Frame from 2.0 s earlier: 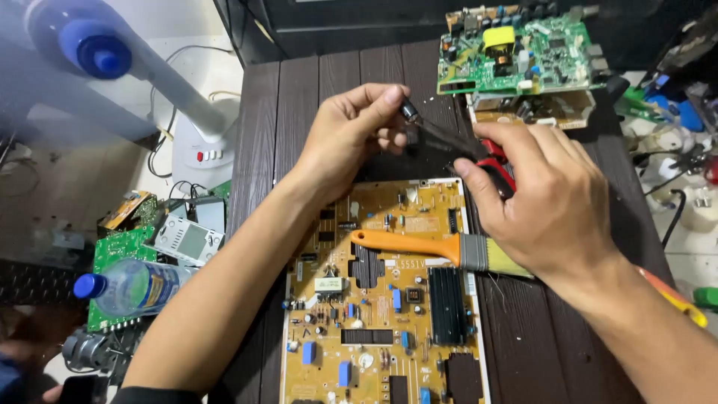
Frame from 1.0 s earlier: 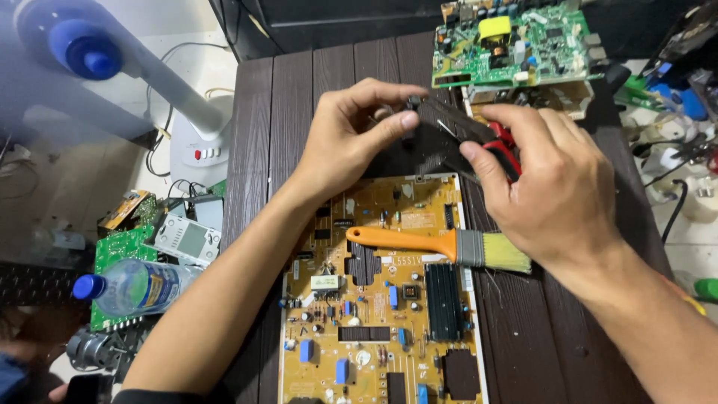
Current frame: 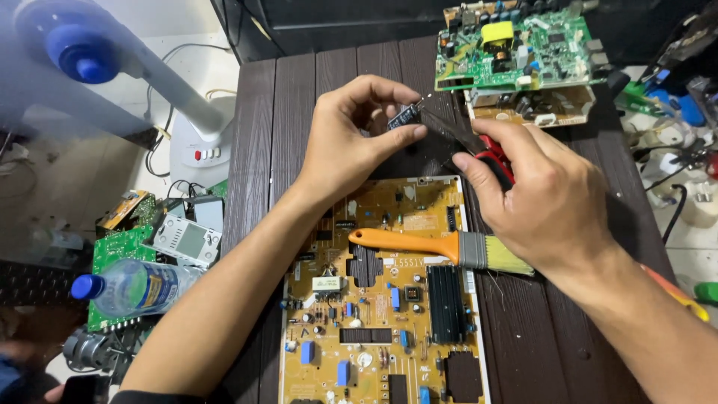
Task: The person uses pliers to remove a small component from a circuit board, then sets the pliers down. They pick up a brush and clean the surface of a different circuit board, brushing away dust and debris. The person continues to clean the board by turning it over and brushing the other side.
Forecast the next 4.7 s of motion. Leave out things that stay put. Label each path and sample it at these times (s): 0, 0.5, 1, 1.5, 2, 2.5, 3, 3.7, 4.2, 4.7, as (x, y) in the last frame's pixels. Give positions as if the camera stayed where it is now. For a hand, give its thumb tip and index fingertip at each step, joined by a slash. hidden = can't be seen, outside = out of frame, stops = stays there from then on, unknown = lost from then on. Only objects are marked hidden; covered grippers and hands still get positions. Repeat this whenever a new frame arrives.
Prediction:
red-handled needle-nose pliers: (482, 148) (483, 151) (483, 151) (486, 147) (485, 150) (484, 151) (486, 147) (485, 152) (486, 151) (504, 137)
black cylindrical capacitor: (403, 117) (407, 118) (413, 113) (414, 110) (414, 109) (413, 111) (416, 112) stops
left hand: (427, 130)/(413, 102) (430, 133)/(421, 98) (428, 127)/(424, 101) stops
right hand: (460, 159)/(479, 124) (460, 161)/(476, 126) (462, 163)/(473, 128) (466, 158)/(476, 123) (465, 160)/(475, 128) (467, 160)/(470, 132) (468, 157)/(474, 129) (466, 159)/(473, 127) (465, 160)/(474, 128) (483, 141)/(492, 121)

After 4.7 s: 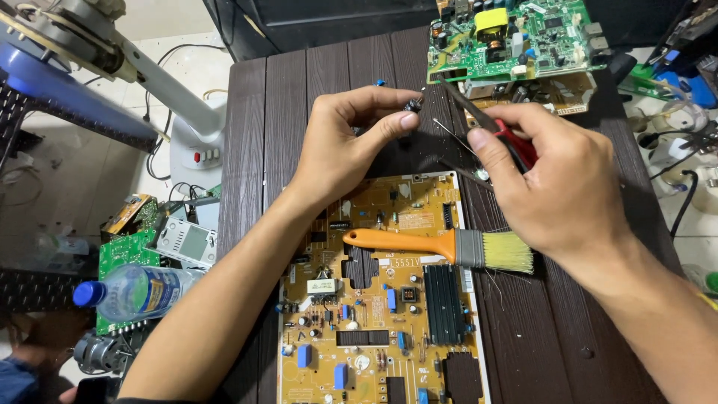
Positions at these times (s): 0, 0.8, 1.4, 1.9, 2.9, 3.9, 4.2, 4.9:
red-handled needle-nose pliers: (499, 130) (488, 138) (480, 143) (479, 144) (481, 143) (485, 141) (483, 144) (480, 160)
black cylindrical capacitor: (412, 107) (409, 105) (407, 107) (408, 109) (408, 107) (398, 104) (401, 108) (355, 101)
left hand: (416, 118)/(418, 98) (417, 116)/(414, 99) (420, 121)/(411, 104) (420, 122)/(411, 106) (421, 118)/(413, 102) (405, 117)/(391, 103) (405, 122)/(391, 112) (376, 104)/(362, 77)
right hand: (477, 136)/(486, 114) (466, 146)/(476, 115) (459, 153)/(470, 121) (460, 156)/(470, 123) (461, 154)/(471, 123) (465, 151)/(477, 115) (462, 155)/(474, 121) (458, 171)/(480, 135)

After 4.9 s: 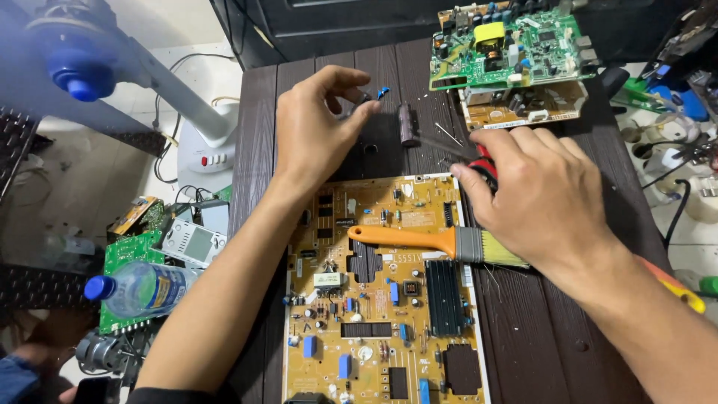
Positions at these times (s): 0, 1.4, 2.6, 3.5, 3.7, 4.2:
red-handled needle-nose pliers: (478, 160) (476, 145) (470, 148) (471, 145) (470, 144) (467, 149)
tiny black capacitor: (370, 149) (410, 113) (417, 111) (412, 107) (412, 107) (415, 112)
left hand: (381, 107)/(368, 81) (410, 119)/(409, 107) (417, 115)/(426, 119) (418, 119)/(420, 133) (417, 118)/(418, 135) (415, 119)/(426, 131)
right hand: (457, 170)/(478, 137) (458, 157)/(479, 130) (459, 161)/(468, 149) (459, 162)/(467, 141) (457, 164)/(467, 144) (458, 165)/(462, 151)

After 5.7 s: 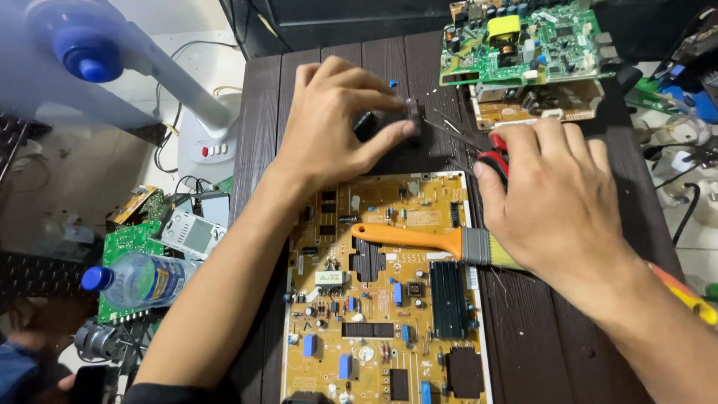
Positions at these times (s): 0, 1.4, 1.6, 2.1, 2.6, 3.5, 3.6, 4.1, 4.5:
red-handled needle-nose pliers: (490, 150) (508, 161) stops
orange-handled paintbrush: (445, 240) (328, 364) (340, 260) (293, 306) (401, 379) (495, 390) (482, 403) outside outside
large tan circuit board with black heatsink: (384, 290) (384, 290) (384, 290) (384, 290) (384, 290) (373, 291) (358, 292) (211, 180) (277, 125)
left hand: (418, 131)/(404, 106) (373, 72)/(362, 27) (363, 66)/(357, 28) (318, 59)/(347, 24) (339, 58)/(353, 27) (348, 368)/(271, 305) (327, 361)/(258, 304) (178, 256)/(108, 219) (250, 173)/(204, 155)
right hand: (479, 168)/(505, 136) outside (326, 241)/(317, 246) (295, 310)/(292, 322) outside (483, 382)/(469, 349) outside/(445, 363) outside/(449, 387) outside/(450, 368)

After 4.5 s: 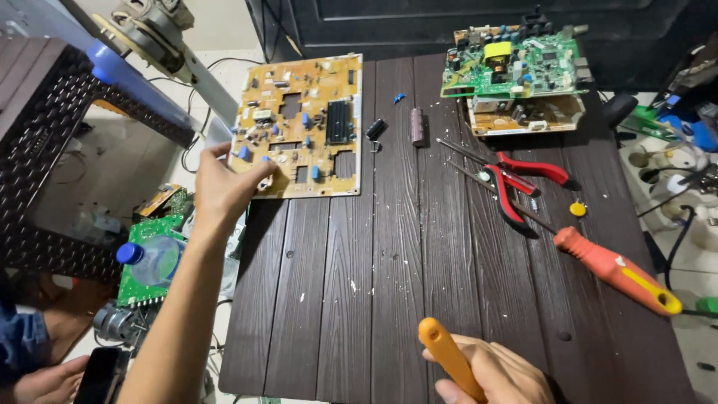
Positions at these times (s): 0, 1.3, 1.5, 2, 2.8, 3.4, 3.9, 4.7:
orange-handled paintbrush: (471, 386) (511, 386) (506, 386) (503, 384) (507, 382) (508, 381) outside (448, 318)
green circuit board with yellow transformer: (510, 62) (510, 62) (510, 62) (510, 62) (517, 64) (498, 49) (395, 284) (393, 286)
large purple-brown capacitor: (417, 127) (425, 124) (427, 123) (415, 112) (419, 117) stops
left hand: (272, 165)/(233, 148) (418, 136)/(405, 126) (413, 138)/(415, 131) (443, 122)/(418, 117) (532, 39)/(459, 73) (502, 30)/(469, 2) (387, 285)/(332, 209) (403, 353)/(385, 280)
right hand: (444, 379)/(437, 344) (479, 388)/(474, 393) (468, 391)/(470, 396) (473, 391)/(470, 393) (473, 391)/(473, 393) (479, 390)/(474, 393) outside (426, 325)/(428, 341)

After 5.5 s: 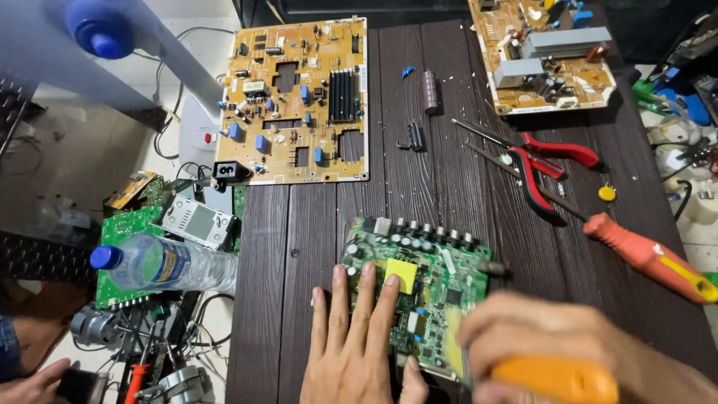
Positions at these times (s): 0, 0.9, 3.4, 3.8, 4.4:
orange-handled paintbrush: (510, 368) (520, 357) hidden hidden (557, 313)
green circuit board with yellow transformer: (415, 294) (402, 286) (392, 268) (392, 269) (407, 289)
left hand: (415, 360)/(392, 276) (460, 377)/(409, 290) (445, 354)/(411, 294) (455, 338)/(410, 257) (470, 377)/(415, 267)
right hand: (478, 398)/(482, 386) (547, 299)/(543, 272) unknown

